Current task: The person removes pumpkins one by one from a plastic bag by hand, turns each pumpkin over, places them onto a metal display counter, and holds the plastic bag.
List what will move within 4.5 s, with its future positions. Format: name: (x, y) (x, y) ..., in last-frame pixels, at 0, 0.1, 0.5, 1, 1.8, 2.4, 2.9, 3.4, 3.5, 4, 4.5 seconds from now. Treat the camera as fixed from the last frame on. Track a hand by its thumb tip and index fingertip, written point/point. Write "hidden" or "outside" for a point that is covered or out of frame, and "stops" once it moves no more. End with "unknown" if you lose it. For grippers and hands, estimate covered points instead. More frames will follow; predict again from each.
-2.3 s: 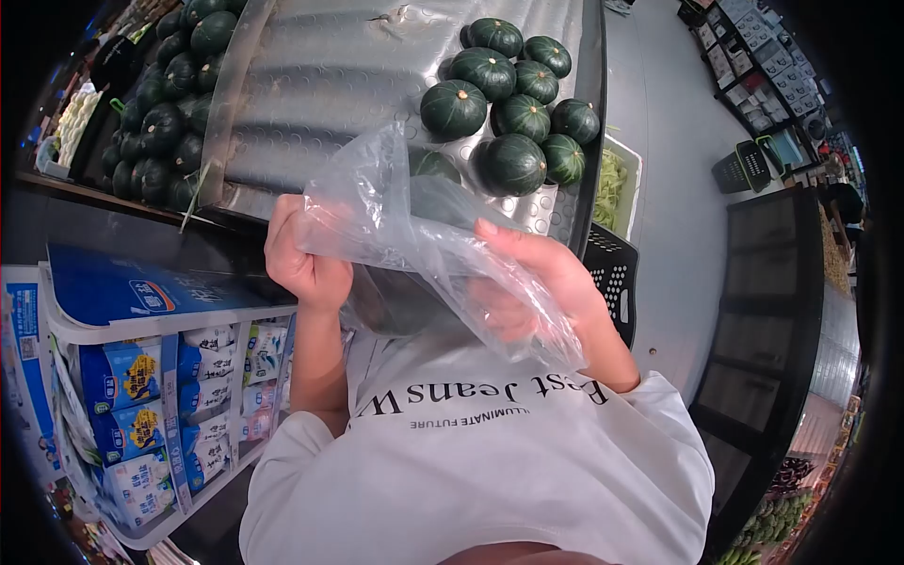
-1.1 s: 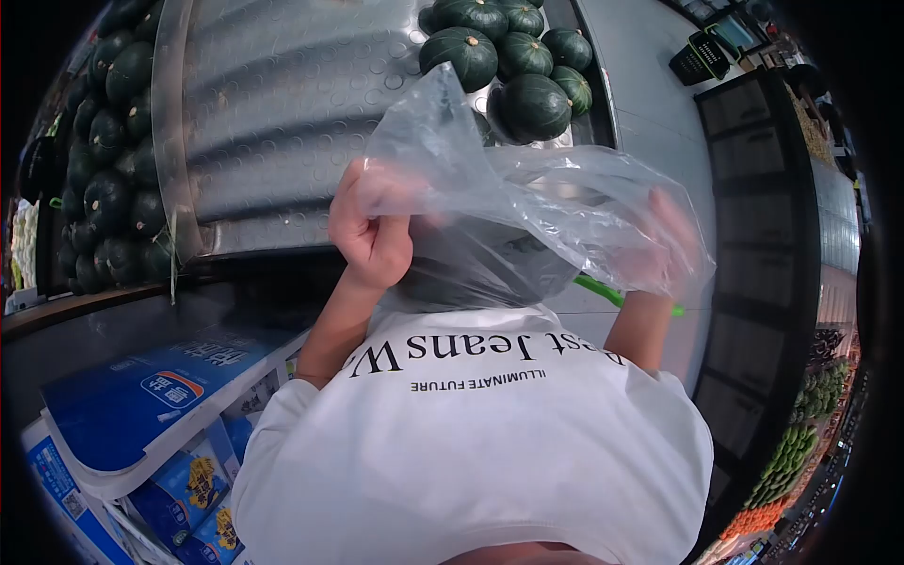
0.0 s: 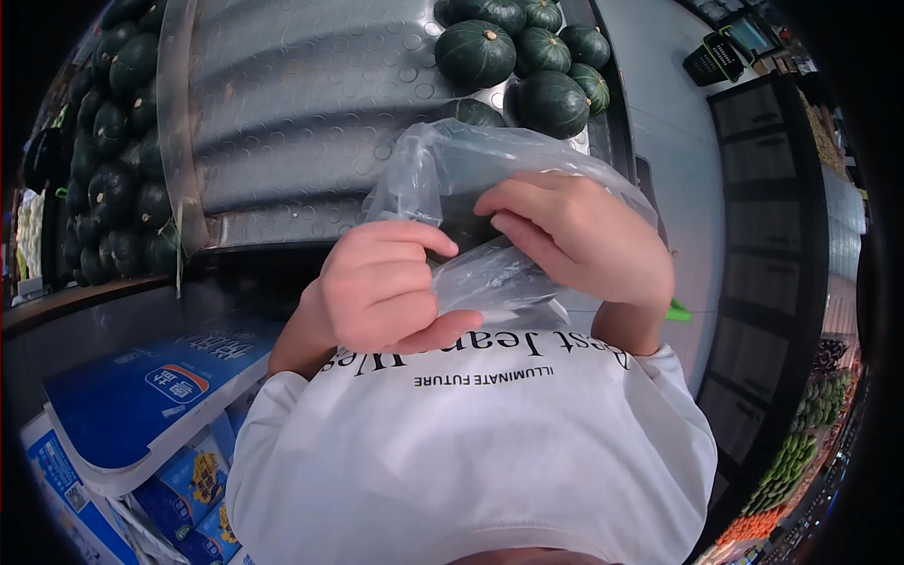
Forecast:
dark green pumpkin: (473, 226) (473, 226) (455, 207) (454, 216) (424, 198) (465, 116) (497, 95) (469, 93) (467, 92) (482, 106) (492, 107)
left hand: (477, 294)/(406, 301) (452, 295)/(399, 300) (430, 262)/(430, 160) (438, 264)/(439, 155) (386, 270)/(396, 102) (411, 109)/(440, 83) (462, 176)/(444, 80) (461, 123)/(449, 98) (450, 111)/(455, 103) (415, 96)/(467, 128) (422, 99)/(460, 132)
right hand: (510, 231)/(497, 209) (504, 246)/(492, 206) (474, 245)/(459, 145) (476, 251)/(449, 160) (450, 304)/(453, 117) (468, 198)/(496, 50) (548, 130)/(524, 49) (547, 71)/(472, 76) (555, 68)/(484, 66) (551, 67)/(482, 75) (562, 71)/(487, 77)

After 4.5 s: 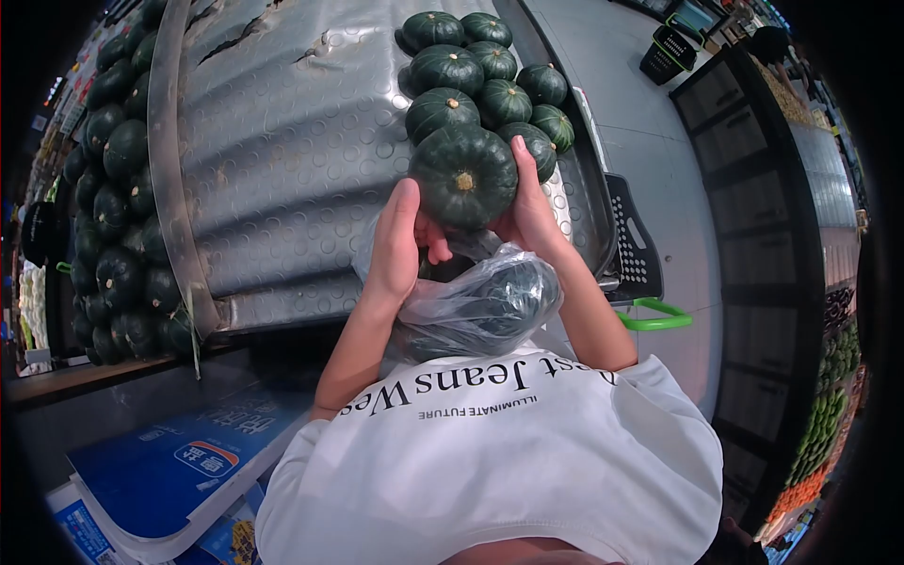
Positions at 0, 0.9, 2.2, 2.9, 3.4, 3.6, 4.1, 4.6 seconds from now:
clear plastic bag: (466, 297) (466, 297) (466, 297) (466, 297) (466, 297) (466, 297) (466, 297) (444, 268)
dark green pumpkin: (463, 178) (443, 202) (581, 230) (575, 216) (570, 183) (568, 174) (569, 186) (569, 186)
left hand: (400, 182)/(440, 205) (404, 230)/(414, 170) (555, 252)/(600, 201) (546, 236)/(584, 206) (566, 212)/(579, 191) (579, 212)/(587, 202) (564, 135)/(570, 129) (443, 229)/(456, 195)
right hand: (521, 131)/(455, 148) (499, 235)/(474, 130) (570, 261)/(604, 192) (564, 243)/(595, 183) (562, 215)/(587, 168) (557, 200)/(579, 165) (536, 226)/(548, 187) (509, 261)/(505, 255)

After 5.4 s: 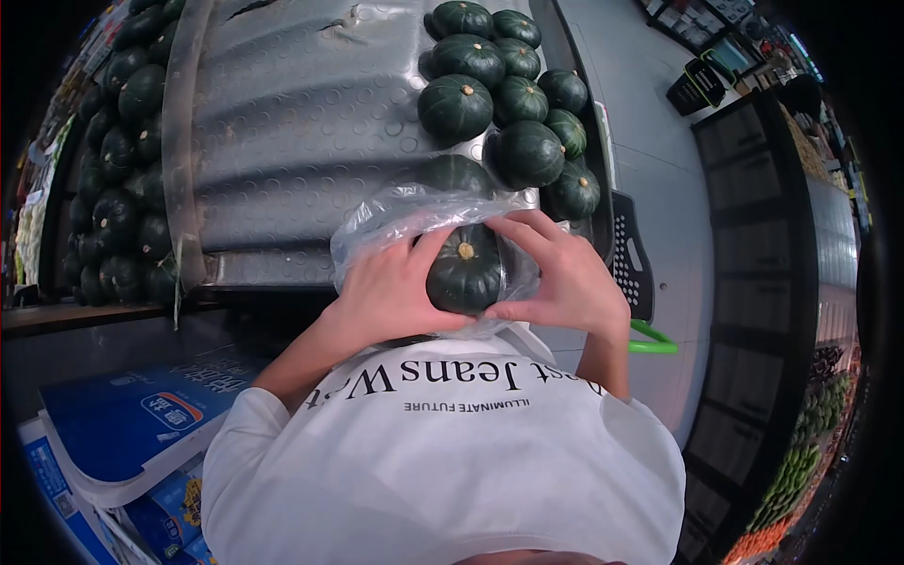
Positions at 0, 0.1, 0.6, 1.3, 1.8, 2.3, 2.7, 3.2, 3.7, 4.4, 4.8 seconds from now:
clear plastic bag: (424, 247) (426, 249) (439, 284) stops
dark green pumpkin: (465, 270) (469, 265) (471, 260) (477, 191) (473, 180) (484, 168) (483, 163) (487, 178) (468, 191) (461, 193) (469, 181)
left hand: (462, 319)/(451, 221) (464, 317)/(455, 217) (466, 317)/(453, 211) (480, 264)/(444, 119) (481, 238)/(445, 116) (445, 155)/(442, 131) (448, 167)/(442, 130) (462, 202)/(446, 125) (471, 232)/(433, 125) (456, 226)/(382, 135) (465, 226)/(433, 147)
right hand: (499, 310)/(492, 221) (497, 316)/(494, 218) (494, 311)/(499, 212) (455, 224)/(508, 134) (457, 216)/(521, 133) (469, 228)/(554, 146) (460, 219)/(543, 138) (458, 232)/(548, 174) (450, 235)/(543, 144) (446, 249)/(460, 180) (452, 234)/(463, 179)

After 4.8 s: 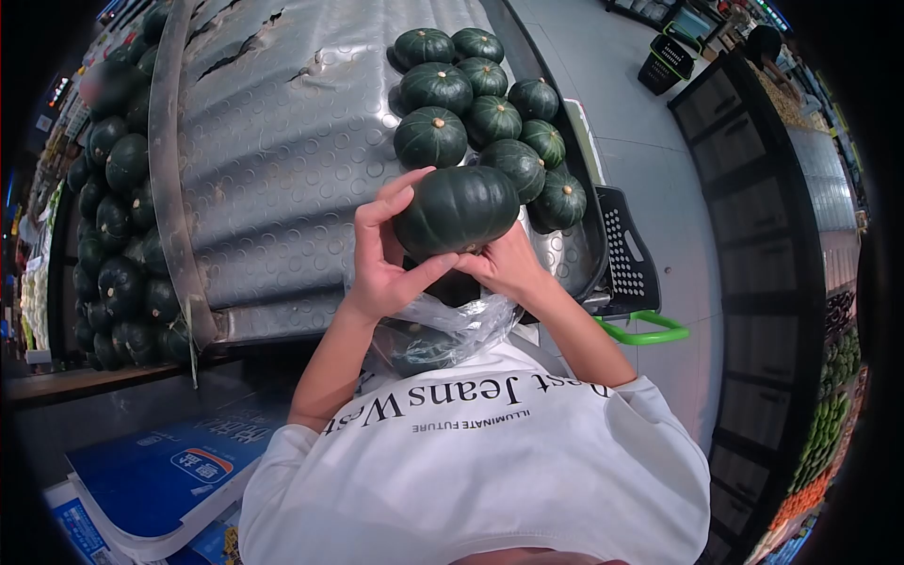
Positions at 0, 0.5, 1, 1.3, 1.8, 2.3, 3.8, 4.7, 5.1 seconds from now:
dark green pumpkin: (455, 210) (466, 213) (470, 218) (458, 209) (453, 223) (480, 240) (563, 242) (555, 242) (553, 245)
left hand: (454, 261)/(410, 194) (461, 266)/(412, 197) (471, 271)/(425, 176) (462, 260)/(396, 180) (457, 261)/(407, 188) (474, 300)/(451, 196) (552, 282)/(559, 203) (555, 282)/(544, 222) (554, 283)/(551, 225)
right hand: (444, 269)/(448, 212) (455, 272)/(442, 226) (449, 279)/(437, 229) (459, 265)/(445, 222) (449, 278)/(480, 173) (466, 263)/(530, 235) (567, 248)/(600, 223) (557, 235)/(585, 218) (563, 230)/(584, 224)

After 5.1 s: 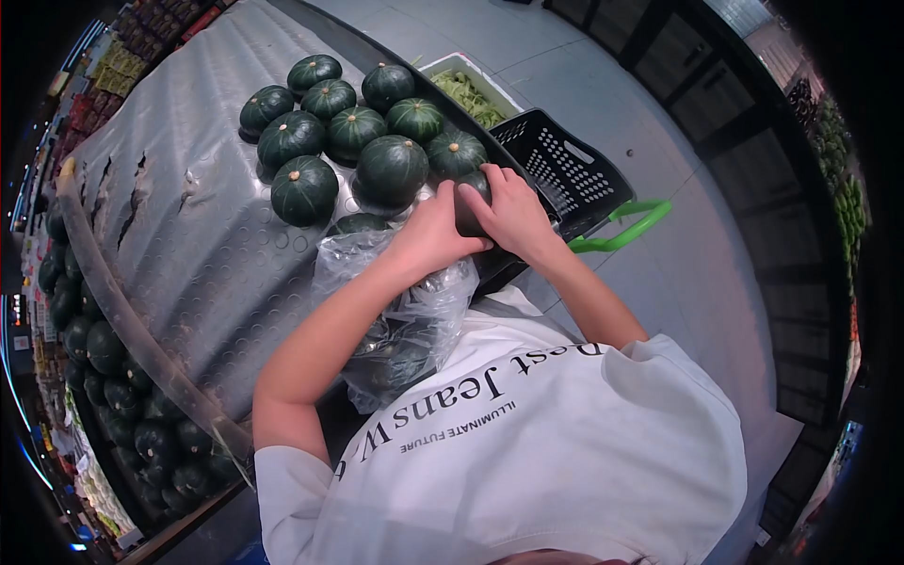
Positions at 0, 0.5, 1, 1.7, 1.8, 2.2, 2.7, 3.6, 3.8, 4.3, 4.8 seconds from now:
clear plastic bag: (395, 314) (395, 314) (395, 314) (364, 342) (368, 337) (367, 326) (372, 331) (356, 338) (352, 343) (317, 374) (317, 374)
dark green pumpkin: hidden hidden hidden (338, 355) (338, 355) (336, 339) (340, 335) (337, 337) (325, 346) (313, 318) (286, 281)
left hand: (486, 244)/(455, 191) (463, 232)/(454, 208) (365, 251)/(361, 234) (357, 356)/(348, 342) (359, 349)/(350, 327) (350, 352)/(315, 322) (356, 356)/(321, 323) (357, 353)/(319, 321) (349, 359)/(305, 332) (328, 328)/(300, 294) (282, 291)/(284, 254)
right hand: (465, 191)/(487, 170) (456, 210)/(450, 179) (390, 265)/(354, 242) (371, 347)/(354, 341) (376, 336)/(356, 327) (396, 337)/(369, 312) (378, 336)/(346, 305) (377, 337)/(339, 310) (376, 345)/(332, 309) (348, 352)/(332, 237) (318, 313)/(318, 205)

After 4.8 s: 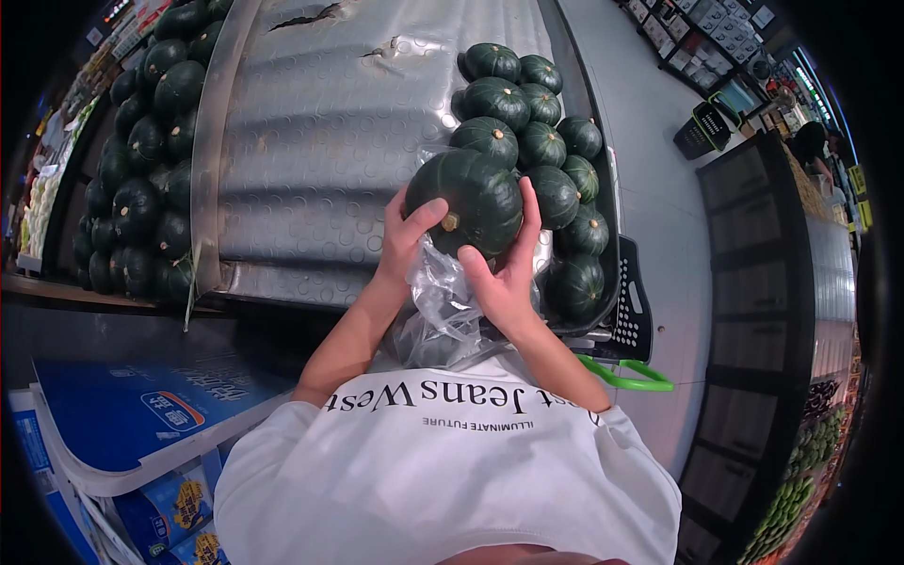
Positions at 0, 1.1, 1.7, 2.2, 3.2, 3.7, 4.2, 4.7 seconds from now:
dark green pumpkin: (465, 203) (473, 213) (466, 252) (440, 254) (441, 246) (438, 242) (447, 233) (445, 234)
left hand: (437, 204)/(452, 179) (484, 284)/(419, 179) (392, 221)/(457, 216) (407, 236)/(409, 206) (444, 255)/(411, 195) (429, 240)/(409, 200) (459, 258)/(394, 206) (464, 266)/(393, 219)
right hand: (458, 249)/(524, 179) (472, 233)/(524, 179) (483, 293)/(526, 195) (441, 318)/(505, 190) (427, 311)/(504, 190) (425, 306)/(494, 191) (437, 294)/(507, 183) (442, 284)/(504, 185)

